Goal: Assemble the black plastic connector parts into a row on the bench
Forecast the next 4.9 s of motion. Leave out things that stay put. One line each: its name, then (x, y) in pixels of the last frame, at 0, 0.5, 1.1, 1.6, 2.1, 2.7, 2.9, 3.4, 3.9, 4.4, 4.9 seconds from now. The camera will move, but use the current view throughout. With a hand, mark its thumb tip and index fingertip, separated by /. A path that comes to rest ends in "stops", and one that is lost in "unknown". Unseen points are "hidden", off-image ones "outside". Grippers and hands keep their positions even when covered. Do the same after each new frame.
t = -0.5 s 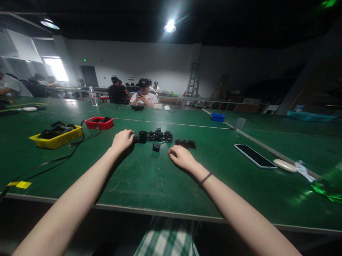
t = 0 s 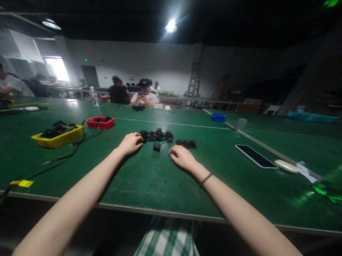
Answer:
black plastic connector block: (144, 139) (144, 140) (144, 140) (145, 140) (145, 139) (146, 137) (149, 135) (161, 142) (165, 148) (165, 149) (167, 151)
left hand: (142, 143)/(144, 142) (143, 144)/(144, 143) (142, 145)/(144, 142) (143, 141)/(146, 138) (141, 138)/(146, 137) (143, 136)/(148, 134) (145, 135)/(150, 133) (158, 140)/(160, 139) (163, 144)/(165, 145) (161, 145)/(163, 146) (163, 149)/(166, 146)
right hand: (172, 155)/(169, 155) (172, 155)/(169, 155) (171, 154)/(169, 155) (171, 154)/(169, 155) (172, 155)/(169, 155) (172, 155)/(169, 155) (172, 155)/(169, 155) (170, 154)/(168, 147) stops

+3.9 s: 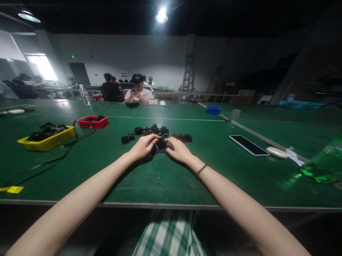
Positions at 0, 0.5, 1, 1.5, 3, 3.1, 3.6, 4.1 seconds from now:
left hand: (158, 140)/(160, 140) (157, 141)/(159, 142) (159, 145)/(162, 142) (157, 146)/(164, 142) (161, 151)/(162, 144) (161, 150)/(160, 145) (159, 147)/(156, 146) (159, 148)/(157, 145)

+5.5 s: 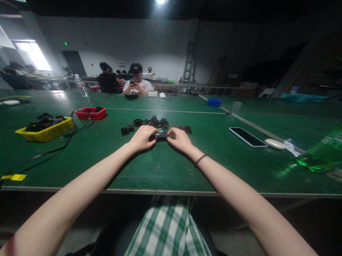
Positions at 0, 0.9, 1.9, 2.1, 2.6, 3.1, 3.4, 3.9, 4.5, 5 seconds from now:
left hand: (155, 139)/(159, 135) (153, 138)/(156, 134) (151, 136)/(154, 132) (152, 136)/(154, 133) (154, 135)/(153, 134) (151, 134)/(153, 133) (150, 134)/(153, 133) (147, 134)/(152, 132) (149, 136)/(155, 133) (150, 134)/(151, 132)

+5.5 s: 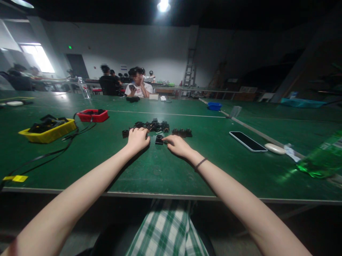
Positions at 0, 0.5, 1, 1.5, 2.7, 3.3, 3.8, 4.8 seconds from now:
left hand: (149, 136)/(148, 134) (153, 135)/(154, 132) (158, 140)/(160, 136) stops
right hand: (169, 144)/(161, 140) (169, 144)/(164, 143) (169, 139)/(164, 135) (166, 137)/(163, 131) (168, 137)/(163, 132) (169, 138)/(163, 131) (169, 138)/(164, 133) (167, 138)/(165, 136)

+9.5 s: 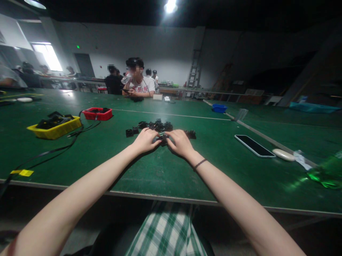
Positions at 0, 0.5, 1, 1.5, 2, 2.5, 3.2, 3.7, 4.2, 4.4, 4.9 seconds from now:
left hand: (161, 141)/(159, 139) (161, 142)/(159, 139) (162, 142)/(161, 137) (165, 140)/(165, 137) (164, 140)/(164, 137) (161, 136)/(162, 132) stops

